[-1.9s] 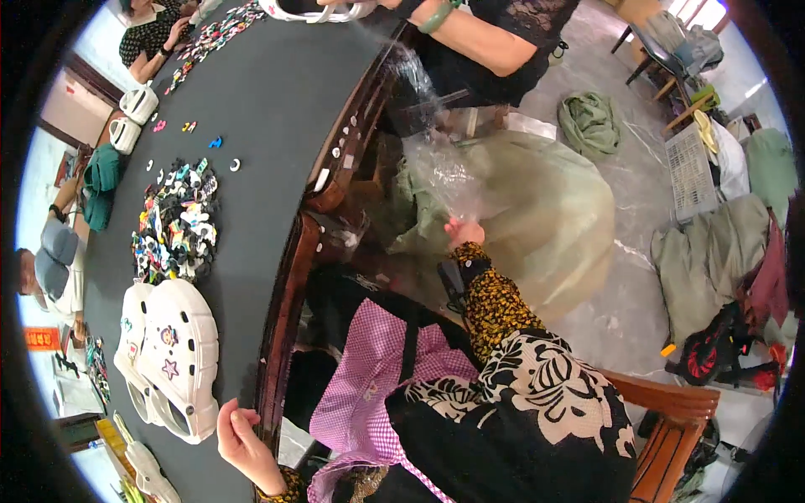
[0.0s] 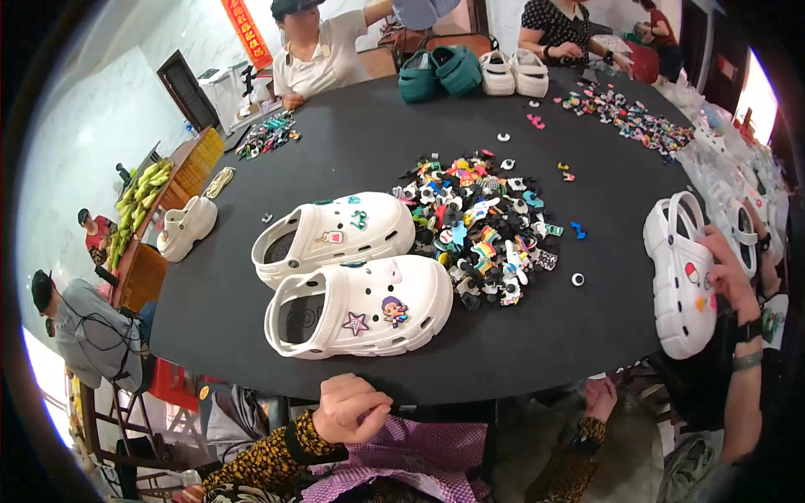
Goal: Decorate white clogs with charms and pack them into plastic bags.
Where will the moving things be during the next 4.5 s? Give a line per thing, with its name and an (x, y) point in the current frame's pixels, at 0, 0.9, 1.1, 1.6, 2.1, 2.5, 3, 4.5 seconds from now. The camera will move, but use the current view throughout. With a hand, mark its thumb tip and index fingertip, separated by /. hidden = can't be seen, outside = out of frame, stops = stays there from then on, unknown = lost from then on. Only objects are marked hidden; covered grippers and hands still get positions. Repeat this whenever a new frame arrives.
white clog with purple star charm: (362, 307) (362, 307) (362, 307) (362, 307) (355, 317) (387, 279) (576, 155) (597, 168)
white clog with teal charms: (333, 234) (333, 234) (333, 234) (333, 234) (321, 250) (346, 185) (608, 88) hidden
left hand: (384, 406)/(387, 402) (247, 356)/(247, 347) (246, 352)/(241, 340) (256, 354)/(252, 344) (255, 349)/(257, 343) (256, 347)/(258, 344) (256, 348)/(258, 346) (254, 343)/(253, 339)

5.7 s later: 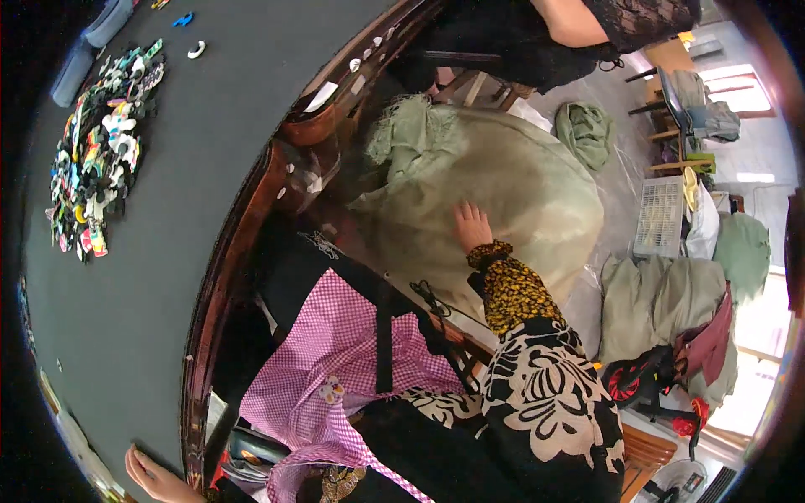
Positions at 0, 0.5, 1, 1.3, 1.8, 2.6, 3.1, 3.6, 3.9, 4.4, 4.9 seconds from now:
white clog with red snack charms: hidden hidden hidden hidden hidden hidden hidden hidden (499, 232) (503, 222) (504, 200)
clear plastic bag: hidden hidden hidden hidden hidden hidden hidden hidden hidden (496, 255) (448, 164)
large green woven sack: (484, 201) (477, 216) (463, 210) (467, 221) (468, 222) (476, 225) (478, 216) (470, 222) stops
left hand: (133, 451)/(127, 445) (125, 457)/(117, 449) (125, 461)/(116, 454) (132, 450)/(126, 442) (132, 449)/(125, 441) (131, 447)/(125, 440) (128, 455)/(122, 448) (129, 453)/(122, 447) (134, 443)/(127, 436) (133, 439)/(127, 432) (134, 434)/(129, 429)
right hand: (459, 222)/(458, 212) (497, 300)/(495, 294) (480, 265)/(480, 266) (456, 228)/(457, 217) (505, 239)/(521, 215) (490, 233)/(488, 221) (470, 249)/(473, 243) (466, 236)/(467, 242) (505, 231)/(505, 244) (519, 217)/(524, 214) (544, 142)/(542, 157)

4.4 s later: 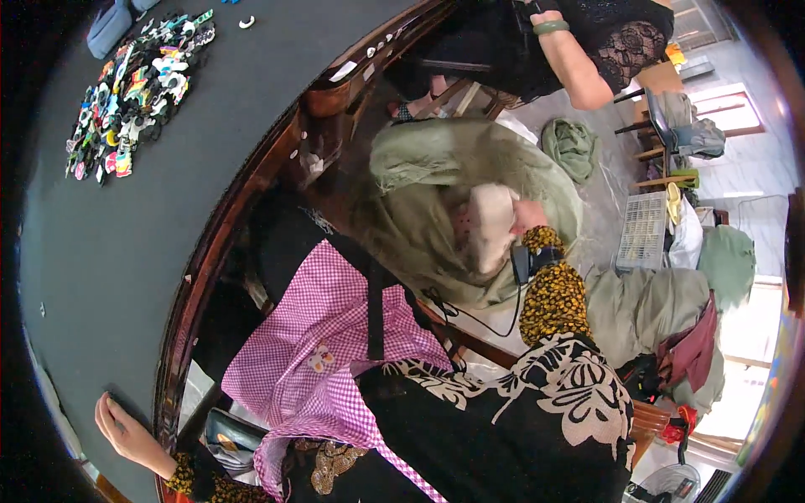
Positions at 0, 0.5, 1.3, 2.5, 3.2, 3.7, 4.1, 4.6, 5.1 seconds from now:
white clog with red snack charms: (492, 220) (496, 179) (748, 166) hidden hidden (98, 154) (115, 140) (50, 167) (48, 169)
white clog with orange flower charm: hidden (435, 164) (559, 4) hidden hidden (124, 307) (126, 301) (114, 315) (116, 321)
clear plastic bag: (484, 251) (447, 144) (617, 74) hidden hidden (47, 193) (52, 167) hidden (40, 181)
left hand: (105, 402)/(100, 393) (107, 394)/(103, 388) (175, 353)/(142, 296) (57, 377)/(57, 336) (47, 308)/(51, 283) (55, 257)/(52, 242) (58, 231)/(75, 234) (55, 231)/(74, 245) (57, 239)/(69, 254)
right hand: (507, 216)/(512, 214) (532, 129)/(530, 142) unknown

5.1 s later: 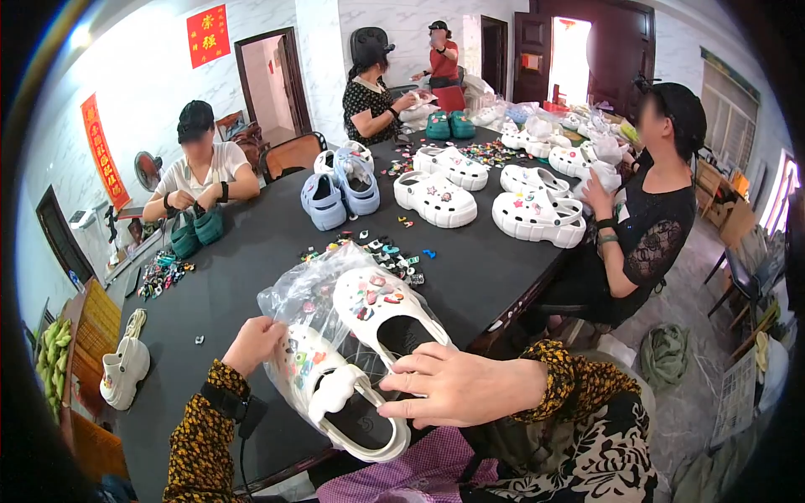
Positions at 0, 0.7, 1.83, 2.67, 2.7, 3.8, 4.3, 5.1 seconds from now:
white clog with red snack charms: (391, 324) (392, 328) (391, 333) (383, 311) (379, 311) (343, 314) (240, 288) (275, 336)
white clog with orange flower charm: (336, 392) (338, 390) (331, 391) (387, 383) (391, 384) (261, 329) (226, 370) (263, 396)
clear plastic bag: (314, 299) (311, 305) (318, 301) (286, 331) (278, 333) (205, 354) stops
left hand: (279, 326)/(278, 339) (267, 317)/(267, 327) (290, 317)/(279, 307) (242, 315)/(240, 326) (239, 315)/(237, 325) (182, 372)/(164, 350) (208, 391)/(221, 396) (226, 397)/(223, 372)
right hand: (418, 420)/(394, 409) (445, 363)/(448, 348) (418, 445)/(371, 426) (465, 301)/(469, 341) (480, 286)/(480, 334) (272, 234)/(298, 271) (217, 335)/(237, 336) (296, 390)/(301, 374)

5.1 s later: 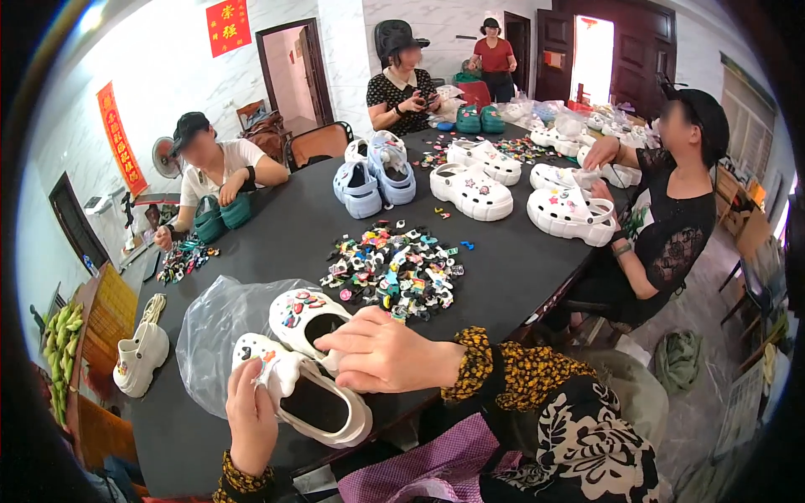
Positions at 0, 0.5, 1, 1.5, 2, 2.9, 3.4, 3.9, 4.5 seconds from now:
white clog with red snack charms: (314, 327) (332, 338) stops
left hand: (258, 391)/(257, 365) (322, 408)/(310, 362) (337, 396)/(345, 350) (343, 402)/(349, 361) (365, 404)/(355, 369) (358, 401)/(347, 366) (356, 400)/(346, 366) (355, 390)/(340, 352) (354, 395)/(339, 374)
right hand: (342, 385)/(347, 368) (404, 359)/(403, 356) (416, 370)/(415, 367) (434, 367)/(434, 364) (494, 338)/(489, 329) (408, 425)/(409, 388) (401, 442)/(413, 416) (343, 383)/(355, 359) (380, 244)/(362, 238)

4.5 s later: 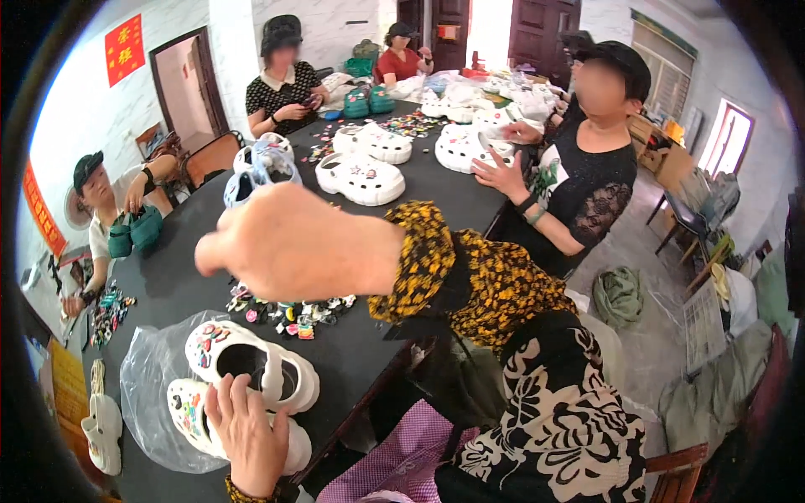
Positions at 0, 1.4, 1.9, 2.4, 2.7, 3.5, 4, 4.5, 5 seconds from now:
white clog with red snack charms: (252, 365) (252, 365) (252, 365) (255, 373) (266, 395) (247, 420) (260, 419) stops
white clog with orange flower charm: (233, 425) (233, 425) (228, 426) (225, 424) (219, 428) (200, 408) (180, 412) stops
left hand: (281, 417)/(259, 400) (253, 461)/(238, 452) (242, 461)/(193, 439) (227, 452)/(197, 419) (207, 446)/(191, 412) (171, 425)/(166, 403) (248, 443)/(213, 416) (225, 425)/(223, 414) (200, 436)/(202, 416)
right hand: (240, 266)/(222, 264) (278, 295)/(258, 294) (291, 347)/(260, 330) (297, 359)/(259, 340) (308, 399)/(263, 372) (294, 458)/(243, 445) (306, 454)/(276, 459) (281, 320)/(262, 320) (294, 261)/(286, 262)

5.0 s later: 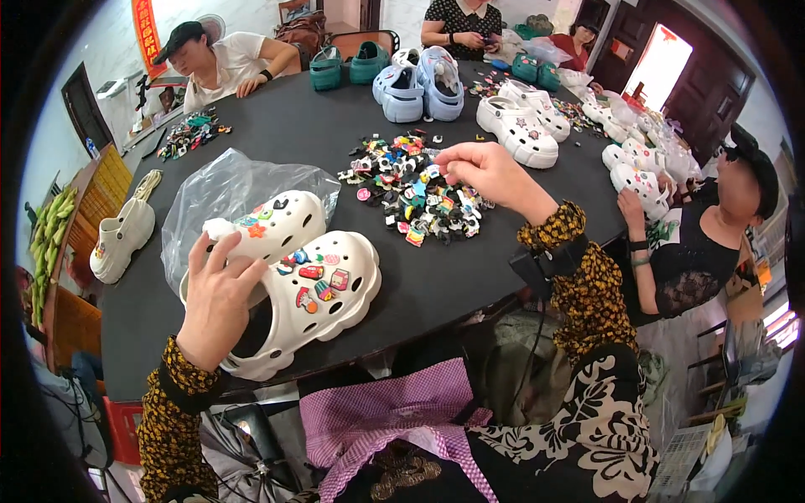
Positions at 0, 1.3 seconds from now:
left hand: (244, 286)/(260, 266) (279, 316)/(280, 286)
right hand: (449, 166)/(437, 163) (422, 200)/(420, 194)

